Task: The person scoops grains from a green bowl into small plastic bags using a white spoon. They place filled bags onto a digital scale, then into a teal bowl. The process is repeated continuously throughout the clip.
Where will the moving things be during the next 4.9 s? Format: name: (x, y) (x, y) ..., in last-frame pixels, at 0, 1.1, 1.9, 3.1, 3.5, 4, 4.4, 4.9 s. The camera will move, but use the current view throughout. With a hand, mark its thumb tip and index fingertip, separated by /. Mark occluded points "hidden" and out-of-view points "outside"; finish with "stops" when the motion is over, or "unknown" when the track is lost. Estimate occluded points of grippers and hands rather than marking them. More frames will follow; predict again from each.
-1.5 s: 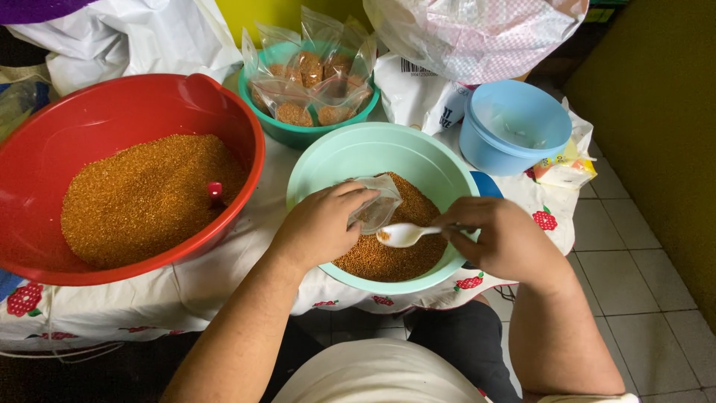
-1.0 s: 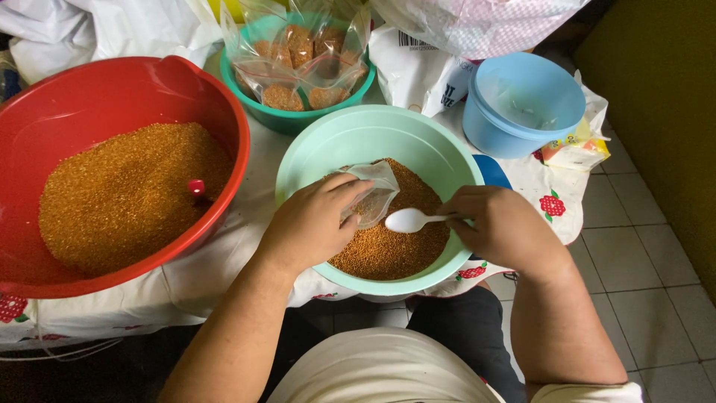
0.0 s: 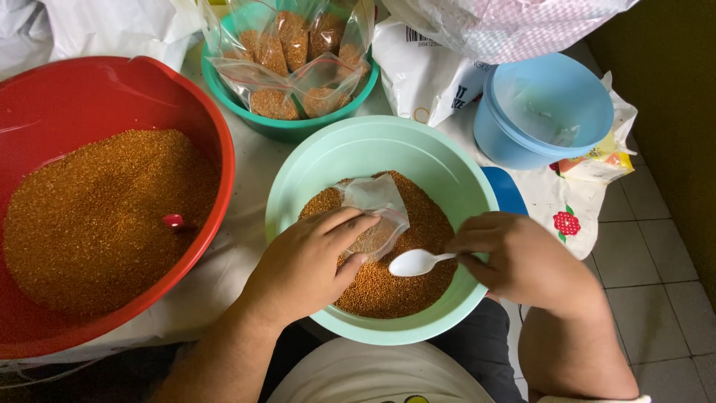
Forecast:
white plastic spoon: (431, 260) (415, 279) (446, 203) (413, 216) (414, 217) (412, 214) (412, 212) (410, 217)
small clear plastic bag: (375, 216) (369, 228) (373, 227) (375, 239) (377, 240) (369, 233) (371, 234) (364, 248)
left hand: (357, 254)/(374, 214) (349, 256)/(368, 222) (345, 231)/(378, 209) (357, 255)/(375, 223) (358, 258)/(373, 237) (358, 258)/(370, 230) (355, 260)/(368, 244) (360, 272)/(367, 237)
right hand: (455, 254)/(441, 253) (437, 279)/(429, 274) (475, 215)/(467, 200) (439, 222)/(434, 212) (434, 222)/(431, 210) (432, 223)/(427, 208) (435, 222)/(430, 207) (437, 226)/(434, 208)

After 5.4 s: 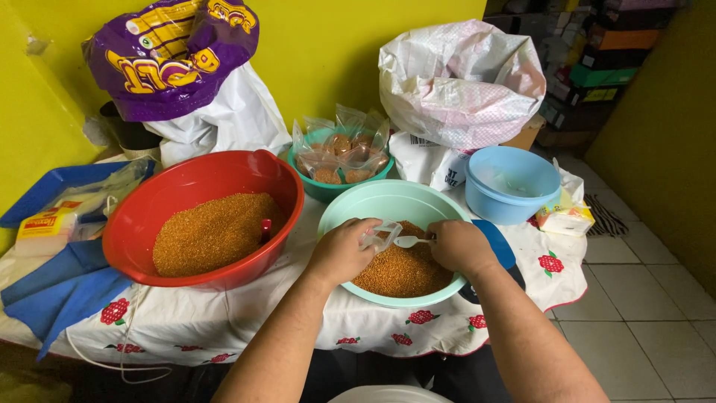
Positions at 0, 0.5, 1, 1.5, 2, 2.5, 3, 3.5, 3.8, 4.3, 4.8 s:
small clear plastic bag: (380, 236) (381, 234) (382, 232) (382, 227) (383, 229) (386, 231) (385, 206) (378, 178) (386, 203) (392, 207) (399, 224)
left hand: (374, 249)/(380, 223) (369, 241)/(379, 230) (374, 246)/(380, 220) (376, 241)/(383, 219) (369, 237)/(377, 222) (366, 238)/(382, 223) (363, 206)/(380, 191) (362, 184)/(373, 173) (370, 197)/(379, 192) (389, 222)/(389, 204) (385, 236)/(399, 211)
right hand: (432, 244)/(430, 234) (431, 243)/(429, 236) (431, 241)/(425, 235) (425, 242)/(420, 236) (423, 249)/(418, 244) (425, 246)/(419, 243) (425, 244)/(418, 242) (427, 242)/(418, 238) (428, 242)/(421, 239) (442, 244)/(433, 236) (449, 219)/(437, 225)

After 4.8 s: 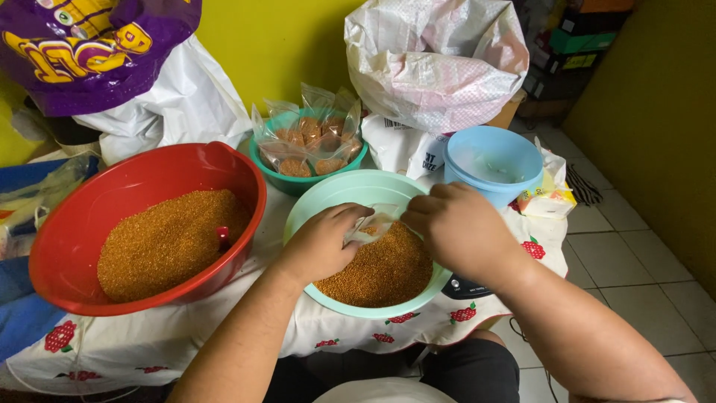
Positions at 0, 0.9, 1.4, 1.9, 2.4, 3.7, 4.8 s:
white plastic spoon: hidden hidden hidden (466, 238) (413, 262) (400, 265) (382, 279)
small clear plastic bag: (371, 226) (368, 227) (367, 222) (378, 224) (358, 178) (355, 238) (359, 238)
left hand: (357, 239)/(372, 210) (367, 261)/(367, 191) (355, 245)/(356, 194) (359, 227)/(368, 222) (339, 188)/(353, 169) (340, 254)/(353, 230) (345, 253)/(357, 230)
right hand: (425, 221)/(412, 227) (396, 231)/(389, 225) (418, 212)/(415, 208) (507, 242)/(493, 240) (436, 264)/(431, 257) (427, 262)/(417, 261) (400, 275)/(393, 274)

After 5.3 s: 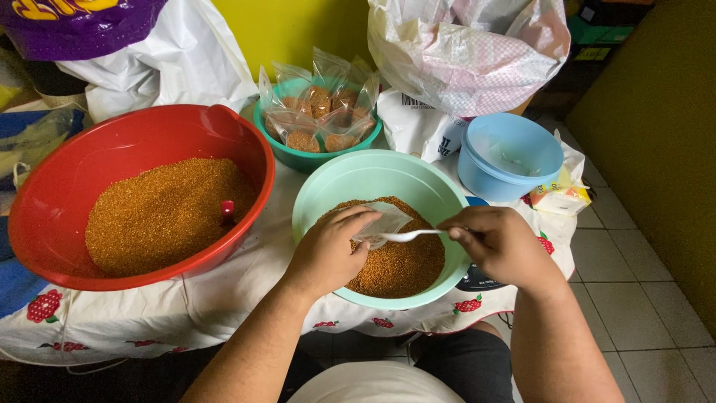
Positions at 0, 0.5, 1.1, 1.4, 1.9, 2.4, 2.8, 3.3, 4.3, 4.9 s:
white plastic spoon: (415, 234) (418, 268) (408, 258) (416, 250) (427, 246) (412, 258) (406, 261) (425, 237) (418, 251) (425, 248)
right hand: (448, 231)/(438, 231) (441, 258)/(436, 259) (427, 255)/(422, 254) (443, 249)/(434, 247) (456, 242)/(445, 243) (428, 254)/(424, 253) (425, 256)/(419, 255) (457, 237)/(446, 237) (445, 249)/(438, 248) (455, 247)/(446, 245)

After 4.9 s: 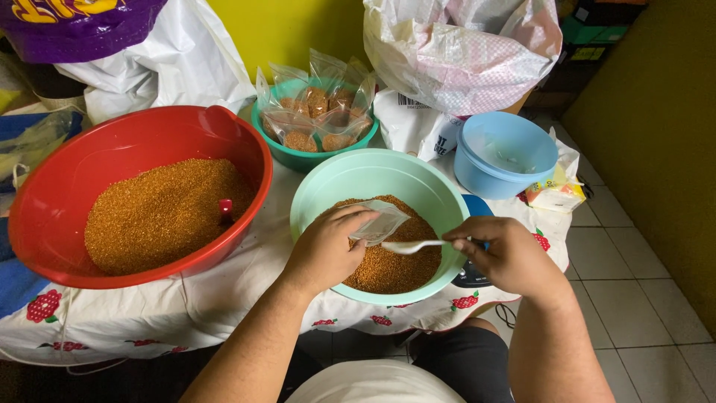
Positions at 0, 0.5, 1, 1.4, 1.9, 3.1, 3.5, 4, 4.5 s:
white plastic spoon: (422, 244) (407, 267) (416, 240) (419, 234) (407, 266) (424, 255) (414, 257) (419, 251) (418, 226)
right hand: (450, 242)/(442, 241) (424, 261)/(419, 260) (447, 237)/(438, 235) (454, 234)/(445, 230) (424, 261)/(419, 258) (452, 249)/(445, 245) (435, 254)/(429, 254) (442, 245)/(436, 245) (450, 226)/(443, 223)

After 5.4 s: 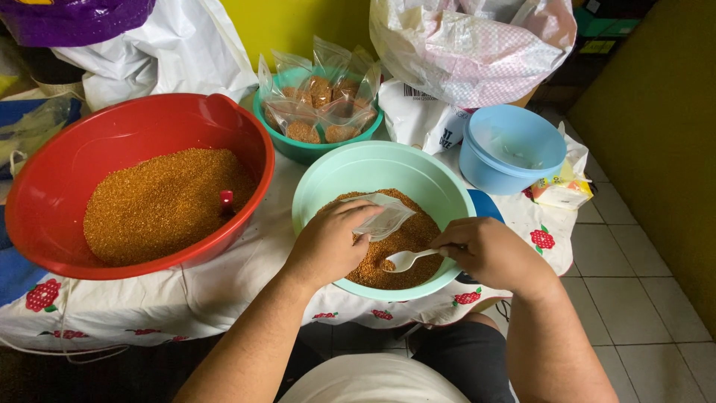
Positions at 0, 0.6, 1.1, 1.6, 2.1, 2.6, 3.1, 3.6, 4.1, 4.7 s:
white plastic spoon: (415, 255) (426, 218) (438, 235) (424, 244) (426, 236) (434, 230) (409, 258) (414, 224) (430, 240) (407, 252)
small clear plastic bag: (381, 215) (377, 210) (378, 202) (379, 199) (378, 203) (377, 210) (379, 216) (379, 213) (378, 209) (378, 203)
right hand: (435, 248)/(431, 248) (461, 213)/(450, 214) (463, 232)/(452, 232) (442, 237)/(427, 240) (454, 225)/(443, 229) (464, 231)/(456, 227) (428, 253)/(425, 251) (448, 221)/(441, 218) (458, 237)/(449, 237) (428, 248)/(424, 248)

